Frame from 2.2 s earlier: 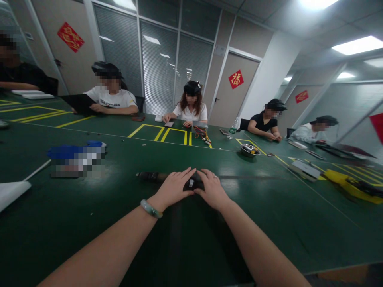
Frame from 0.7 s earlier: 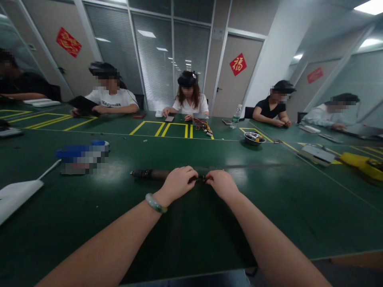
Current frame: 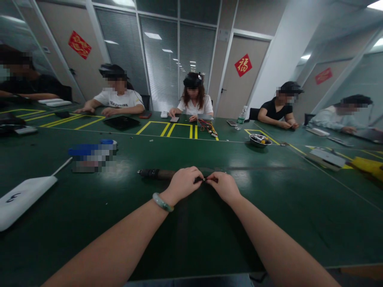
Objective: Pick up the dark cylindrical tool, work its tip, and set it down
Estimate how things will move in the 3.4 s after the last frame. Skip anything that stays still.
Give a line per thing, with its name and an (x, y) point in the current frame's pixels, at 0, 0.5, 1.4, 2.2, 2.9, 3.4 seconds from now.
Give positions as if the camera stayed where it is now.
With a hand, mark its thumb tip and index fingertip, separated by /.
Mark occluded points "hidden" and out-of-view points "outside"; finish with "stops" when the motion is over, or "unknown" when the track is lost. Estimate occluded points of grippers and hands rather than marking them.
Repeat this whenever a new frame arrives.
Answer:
left hand: (201, 182)/(203, 179) (201, 182)/(202, 179) (201, 181)/(203, 180) (202, 181)/(203, 179) (202, 181)/(203, 179) (201, 182)/(205, 171)

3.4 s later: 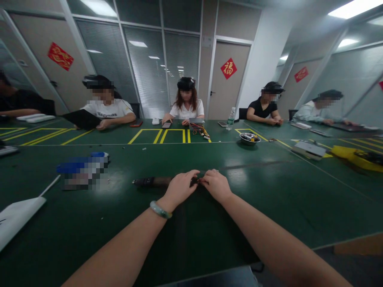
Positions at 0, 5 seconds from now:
dark cylindrical electric screwdriver with cord: (167, 183) (279, 172)
left hand: (196, 185)/(199, 174) (198, 192)/(194, 176)
right hand: (202, 181)/(202, 182) (289, 180)/(298, 176)

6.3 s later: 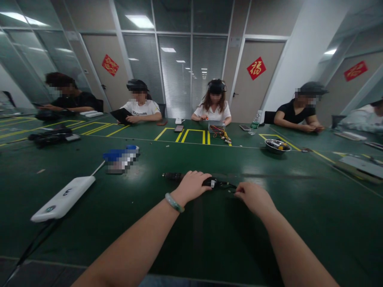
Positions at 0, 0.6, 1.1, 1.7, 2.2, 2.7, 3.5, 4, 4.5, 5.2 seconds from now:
dark cylindrical electric screwdriver with cord: (187, 179) (188, 185) (187, 185) (182, 184) (182, 185) (181, 184) (268, 191) (328, 196) stops
left hand: (212, 187)/(212, 177) (214, 188)/(214, 185) (214, 188)/(215, 187) (214, 191)/(214, 189) (214, 191)/(214, 189) (214, 192)/(216, 186) (218, 196)/(218, 181) (218, 197)/(217, 181) (216, 200)/(217, 182) (212, 201)/(216, 183)
right hand: (238, 194)/(237, 194) (226, 187)/(225, 188) (223, 188)/(223, 189) (221, 192)/(222, 193) (220, 190)/(218, 189) (220, 189)/(220, 190) unknown

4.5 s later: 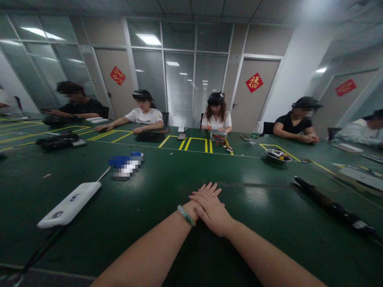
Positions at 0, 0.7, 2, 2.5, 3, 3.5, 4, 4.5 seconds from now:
dark cylindrical electric screwdriver with cord: (331, 206) (331, 206) hidden hidden hidden (201, 181) (193, 186) (194, 187)
left hand: (221, 208)/(222, 191) (216, 210)/(221, 192) (225, 206)/(223, 188) (226, 205)/(223, 189) (226, 204)/(223, 186) (224, 197)/(224, 175) (221, 194)/(222, 183) (220, 196)/(221, 190)
right hand: (196, 208)/(190, 198) (202, 220)/(196, 197) unknown

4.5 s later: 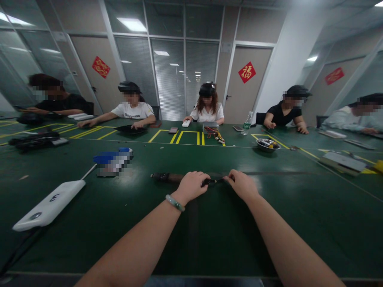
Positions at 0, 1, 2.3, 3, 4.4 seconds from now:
dark cylindrical electric screwdriver with cord: (181, 179) (183, 178) (181, 180) (181, 178) (310, 182)
right hand: (226, 177)/(230, 179) (217, 183)/(217, 183) (215, 183)/(215, 184) (214, 182)/(213, 181) (285, 182)/(286, 171)

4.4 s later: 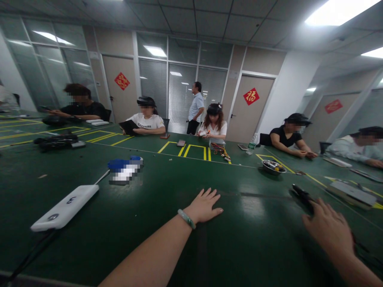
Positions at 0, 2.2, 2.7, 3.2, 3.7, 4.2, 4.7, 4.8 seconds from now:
dark cylindrical electric screwdriver with cord: (320, 211) hidden hidden (269, 192) (195, 190) stops
left hand: (223, 210)/(222, 196) (221, 204)/(222, 195) (222, 204)/(222, 194) (225, 209)/(219, 186) (222, 198)/(221, 184) (220, 200)/(221, 188) (220, 204)/(222, 193) (219, 205)/(221, 194)

